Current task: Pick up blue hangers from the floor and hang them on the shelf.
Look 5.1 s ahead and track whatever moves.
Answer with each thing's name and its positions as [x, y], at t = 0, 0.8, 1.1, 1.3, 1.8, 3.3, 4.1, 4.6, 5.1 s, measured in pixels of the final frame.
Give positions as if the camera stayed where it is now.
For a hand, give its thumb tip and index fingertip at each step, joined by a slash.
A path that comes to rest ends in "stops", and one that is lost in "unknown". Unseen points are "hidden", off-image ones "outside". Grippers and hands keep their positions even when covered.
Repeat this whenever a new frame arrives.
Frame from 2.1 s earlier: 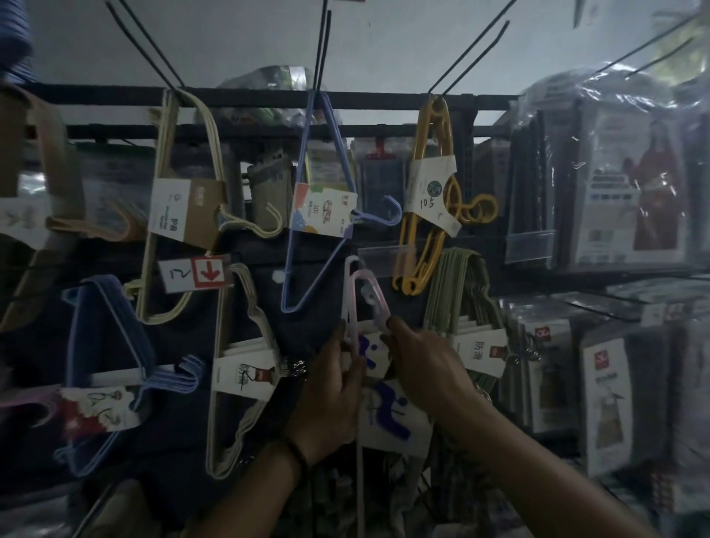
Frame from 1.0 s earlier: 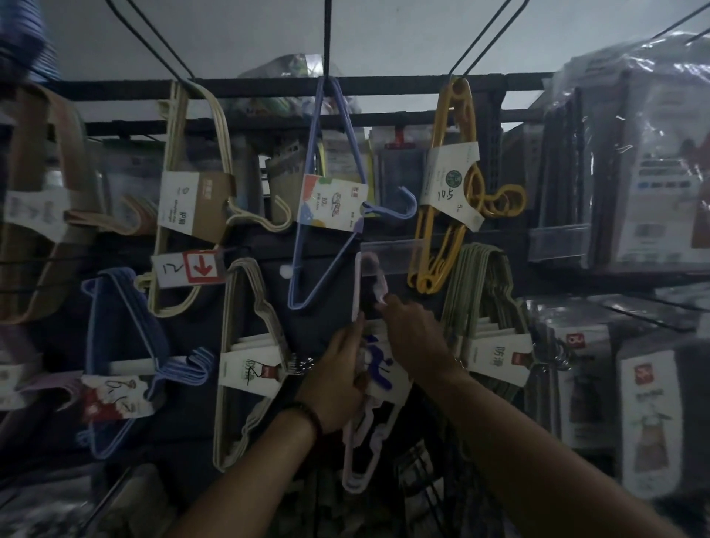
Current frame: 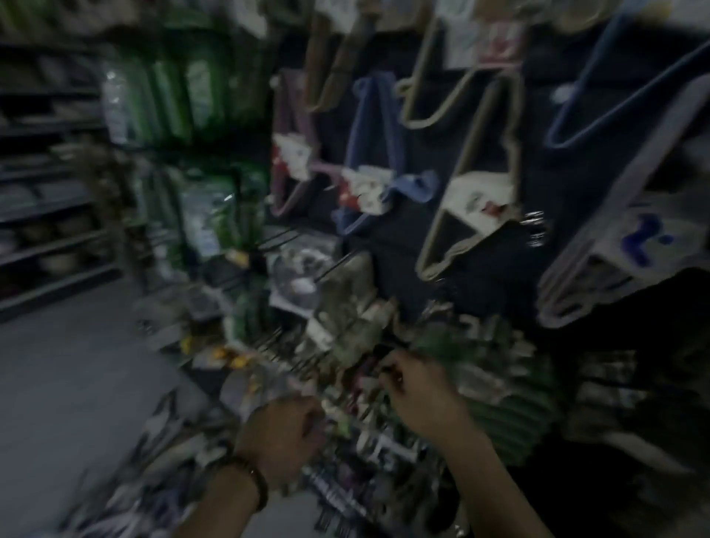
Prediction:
pastel multicolor hanger bundle with blue-logo label: hidden [105, 537] [105, 537] [105, 537] hidden [116, 537] [20, 530] outside outside
left hand: [326, 416]/[324, 418] outside outside outside outside outside outside outside outside
right hand: [384, 370]/[389, 371] outside outside outside outside outside [34, 510]/[38, 531] outside outside

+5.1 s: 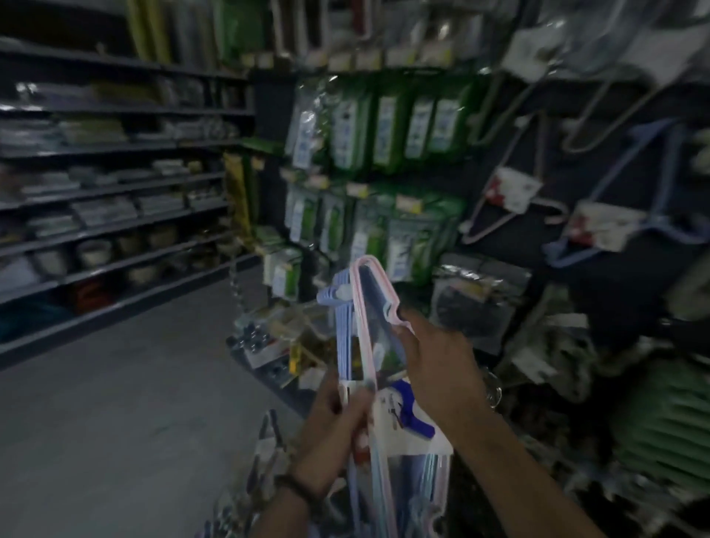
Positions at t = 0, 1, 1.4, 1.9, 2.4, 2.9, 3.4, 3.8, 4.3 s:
blue hanger bundle with red-white label marked 6.5: [355, 419] outside outside outside outside outside outside outside outside
pastel multicolor hanger bundle with blue-logo label: [404, 416] outside outside outside outside outside outside stops
left hand: [381, 385]/[368, 381] outside outside outside outside outside outside outside [706, 153]/outside
right hand: [403, 333]/[396, 311] outside outside outside outside outside outside outside outside

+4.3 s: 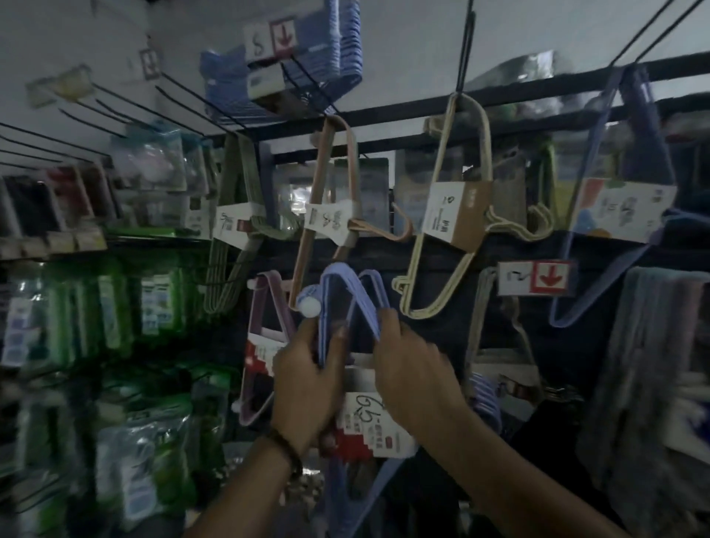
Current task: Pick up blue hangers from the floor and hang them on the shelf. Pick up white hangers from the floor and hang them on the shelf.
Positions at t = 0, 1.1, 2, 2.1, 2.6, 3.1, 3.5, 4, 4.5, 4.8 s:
blue hanger bundle with red-white label marked 6.5: [372, 424] [352, 372] hidden hidden hidden hidden hidden hidden hidden hidden
left hand: [341, 329]/[346, 319] [344, 359]/[341, 311] unknown
right hand: [378, 342]/[380, 314] [386, 335]/[393, 330] outside outside unknown

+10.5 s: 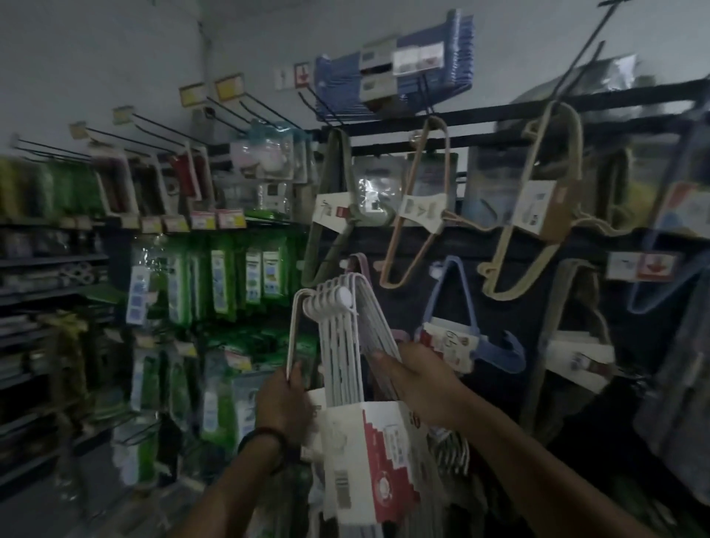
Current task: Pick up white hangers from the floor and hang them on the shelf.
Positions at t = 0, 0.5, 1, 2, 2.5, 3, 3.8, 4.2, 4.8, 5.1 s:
beige hanger bundle with metal hooks: [315, 419] [269, 371] [277, 359] [249, 360] [267, 358] [277, 374] [638, 530] outside outside outside
white hanger bundle with red-white label: [373, 457] [295, 401] [302, 418] [331, 344] [347, 344] [348, 329] [352, 333] stops
left hand: [298, 360]/[305, 384] [248, 339]/[251, 347] [239, 331]/[249, 335] [241, 314]/[245, 310] [259, 314]/[269, 308] [273, 323]/[274, 339] [610, 402]/[602, 406] outside outside outside
right hand: [372, 349]/[369, 369] [310, 313]/[313, 339] [298, 334]/[301, 354] [339, 299]/[342, 297] [362, 298]/[365, 301] [364, 310]/[368, 312] [650, 432]/[649, 424] outside outside outside

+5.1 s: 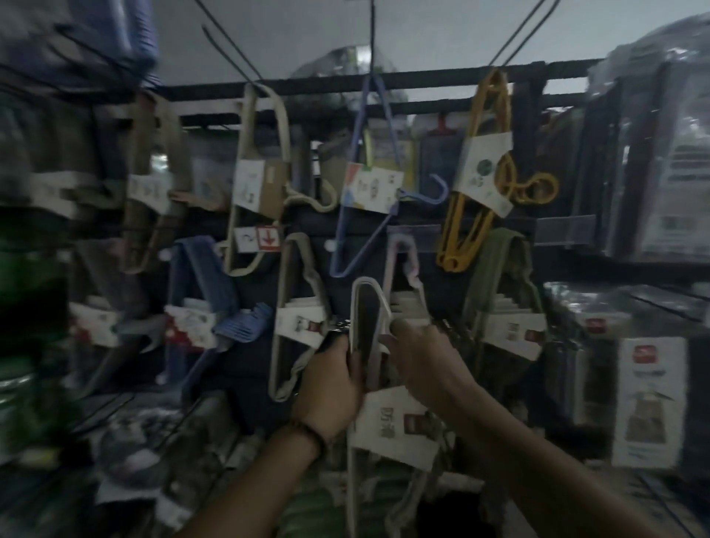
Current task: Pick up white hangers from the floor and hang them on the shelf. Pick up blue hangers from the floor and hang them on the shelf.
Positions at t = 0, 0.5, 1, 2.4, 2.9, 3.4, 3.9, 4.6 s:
beige hanger bundle with metal hooks: [397, 426] [266, 380] [258, 350] [279, 333] hidden hidden hidden hidden
left hand: [358, 346]/[362, 353] [258, 342]/[240, 294] [251, 320]/[246, 280] [161, 519]/[163, 514] outside outside outside outside
right hand: [387, 338]/[391, 338] [281, 303]/[290, 310] [276, 288]/[286, 293] [201, 451]/[201, 457] outside outside outside outside

